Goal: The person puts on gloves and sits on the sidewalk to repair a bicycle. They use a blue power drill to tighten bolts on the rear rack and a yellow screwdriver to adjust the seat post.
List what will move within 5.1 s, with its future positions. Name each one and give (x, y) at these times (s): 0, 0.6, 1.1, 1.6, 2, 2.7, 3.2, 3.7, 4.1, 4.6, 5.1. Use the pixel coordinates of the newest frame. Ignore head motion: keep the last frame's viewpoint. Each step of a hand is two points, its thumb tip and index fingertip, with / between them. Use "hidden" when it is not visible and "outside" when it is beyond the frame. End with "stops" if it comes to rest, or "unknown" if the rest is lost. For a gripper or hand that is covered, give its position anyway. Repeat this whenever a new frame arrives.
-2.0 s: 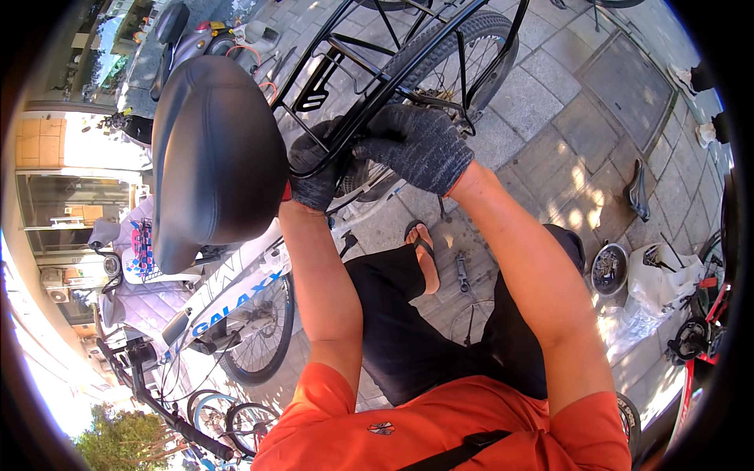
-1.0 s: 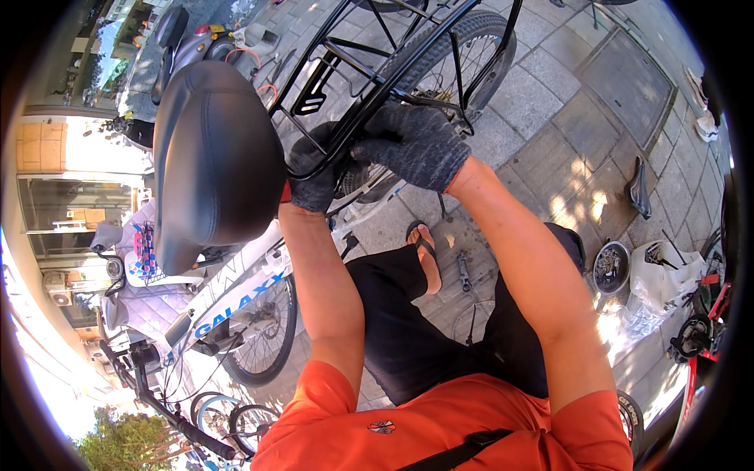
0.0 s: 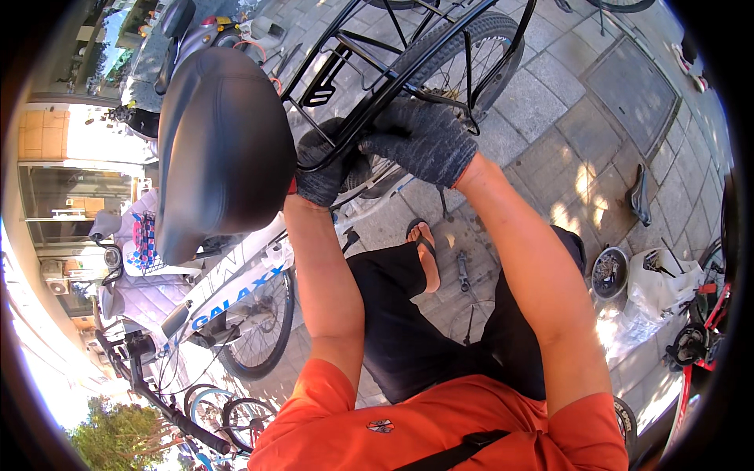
left hand: (351, 136)/(354, 125) (348, 136)/(348, 117) (352, 126)/(361, 109) (317, 137)/(323, 121) (317, 142)/(317, 115) (353, 137)/(357, 134) (348, 138)/(357, 130) (350, 139)/(358, 129) (351, 139)/(358, 130) (357, 136)/(361, 127) (352, 141)/(353, 126)
right hand: (368, 149)/(376, 128) (368, 147)/(372, 121) (371, 139)/(378, 124) (356, 151)/(359, 131) (352, 150)/(358, 136) (373, 149)/(375, 130) (374, 151)/(370, 122) (376, 151)/(369, 123) (372, 151)/(369, 129) (372, 151)/(363, 126) (375, 148)/(362, 125)

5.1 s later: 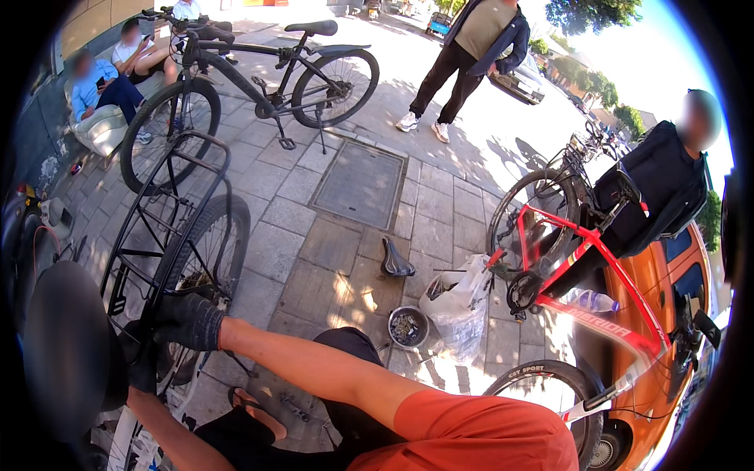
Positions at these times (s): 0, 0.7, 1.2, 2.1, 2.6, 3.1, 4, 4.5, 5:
small metal wrench: hidden hidden hidden hidden (487, 260) (255, 381) hidden hidden hidden
left hand: (149, 337)/(145, 324) (123, 332)/(116, 311) (100, 320)/(99, 308) (108, 357)/(104, 344) (187, 397)/(184, 385) (241, 397)/(240, 372) (159, 347)/(152, 330) (154, 346)/(143, 337) (141, 349)/(127, 338)
right hand: (165, 339)/(150, 323) (317, 268)/(312, 262) (480, 295)/(480, 297) (507, 275)/(513, 281) (510, 267)/(503, 268) (303, 370)/(294, 371) (270, 378)/(276, 375) (326, 382)/(333, 379) (324, 396)/(332, 383)

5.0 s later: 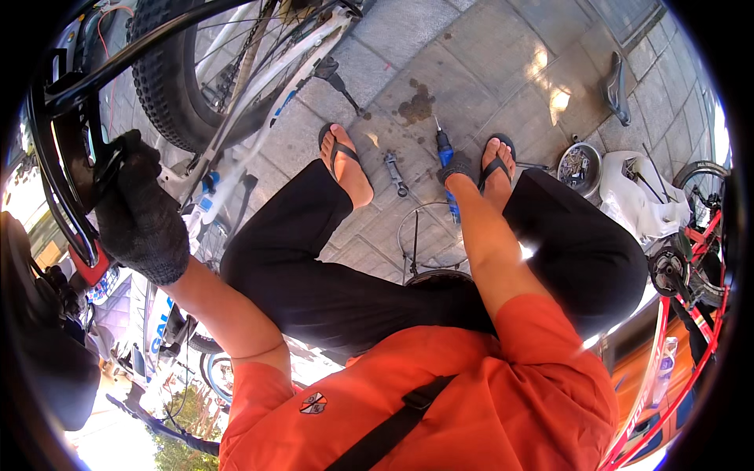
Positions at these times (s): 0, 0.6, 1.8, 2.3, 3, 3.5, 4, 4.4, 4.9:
blue power drill: (450, 174) (426, 184) (284, 364) (278, 343) (261, 355) (251, 372) (261, 366) (253, 375) (265, 343)
left hand: (133, 159)/(116, 144) (155, 121)/(146, 101) (172, 104)/(162, 81) (173, 113)/(172, 85) (190, 100)/(180, 76) (180, 105)/(179, 81) (186, 101)/(179, 74) (193, 91)/(188, 68) (221, 47)/(209, 31)
right hand: (439, 172)/(457, 159) (428, 122)/(414, 118) (329, 296)/(331, 235) (313, 284)/(331, 227) (312, 276)/(320, 218) (307, 286)/(311, 229) (301, 274)/(313, 229) (298, 275)/(318, 231) (311, 239)/(342, 196)

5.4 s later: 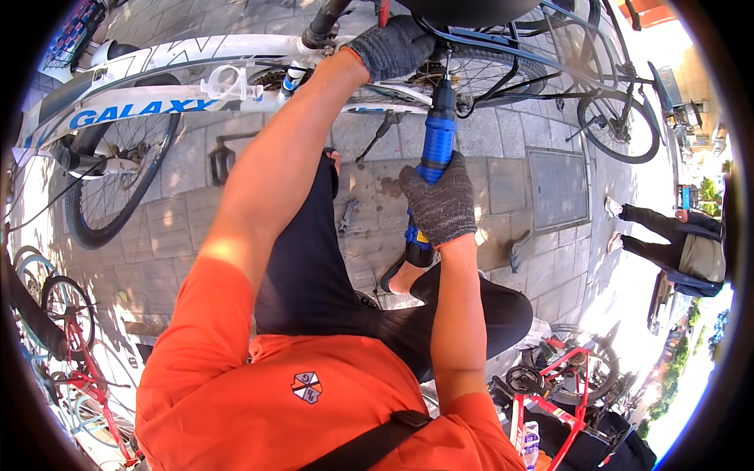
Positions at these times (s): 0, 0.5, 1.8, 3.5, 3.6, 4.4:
blue power drill: (432, 170) (434, 174) (434, 232) (386, 255) (386, 256) (328, 199)
left hand: (425, 51)/(428, 41) (426, 54)/(429, 44) (422, 58)/(417, 42) (394, 49)/(386, 37) (394, 49)/(386, 37) (331, 96)/(343, 106)
right hand: (408, 174)/(430, 166) (408, 175)/(428, 169) (409, 233)/(429, 223) (369, 256)/(374, 240) (369, 256)/(375, 240) (299, 207)/(318, 188)

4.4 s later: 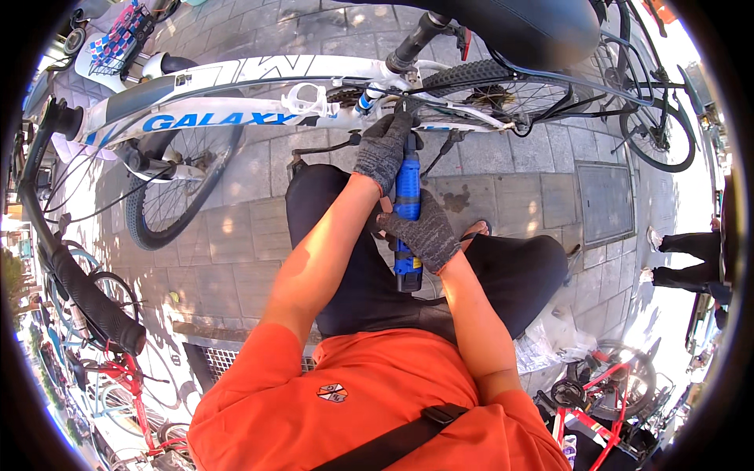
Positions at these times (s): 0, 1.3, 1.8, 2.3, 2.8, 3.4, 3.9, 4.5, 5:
blue power drill: (408, 212) (403, 199) (404, 199) (402, 198) (401, 194) (399, 193) (410, 200) (545, 288) (459, 298)
left hand: (407, 116)/(417, 126) (394, 97)/(387, 96) (397, 105)/(394, 98) (403, 102)/(400, 90) (400, 101)/(397, 91) (396, 105)/(395, 93) (386, 97)/(388, 95) (330, 87)/(336, 76) (302, 55)/(305, 53)
right hand: (382, 219)/(397, 202) (377, 206)/(390, 201) (377, 210)/(402, 199) (377, 208)/(395, 198) (378, 205)/(388, 193) (384, 205)/(384, 189) (376, 194)/(387, 185) (537, 283)/(542, 289) (459, 295)/(461, 297)

